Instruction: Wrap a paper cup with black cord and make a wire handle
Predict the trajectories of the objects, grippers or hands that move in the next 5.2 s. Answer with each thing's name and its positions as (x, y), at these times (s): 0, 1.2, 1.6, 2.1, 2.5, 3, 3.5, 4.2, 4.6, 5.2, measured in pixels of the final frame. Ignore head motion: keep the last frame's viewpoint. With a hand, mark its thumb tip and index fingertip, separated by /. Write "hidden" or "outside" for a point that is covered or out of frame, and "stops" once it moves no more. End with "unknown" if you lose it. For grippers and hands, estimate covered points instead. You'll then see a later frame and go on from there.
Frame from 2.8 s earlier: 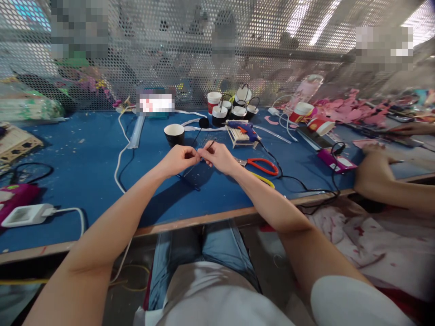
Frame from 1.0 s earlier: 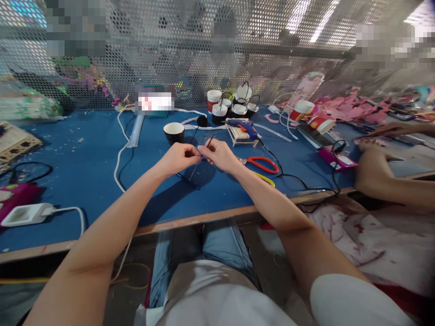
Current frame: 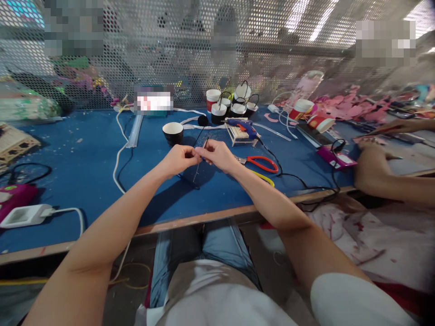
left hand: (203, 159)/(198, 162) (199, 159)/(197, 161) (201, 159)/(198, 162) (197, 151)/(193, 154) (196, 149)/(193, 153) (202, 159)/(195, 164) (199, 159)/(194, 162) (202, 159)/(197, 164) stops
right hand: (196, 149)/(203, 153) (197, 147)/(205, 152) (197, 148)/(204, 153) (190, 159)/(197, 161) (189, 160)/(198, 161) (196, 153)/(199, 155) stops

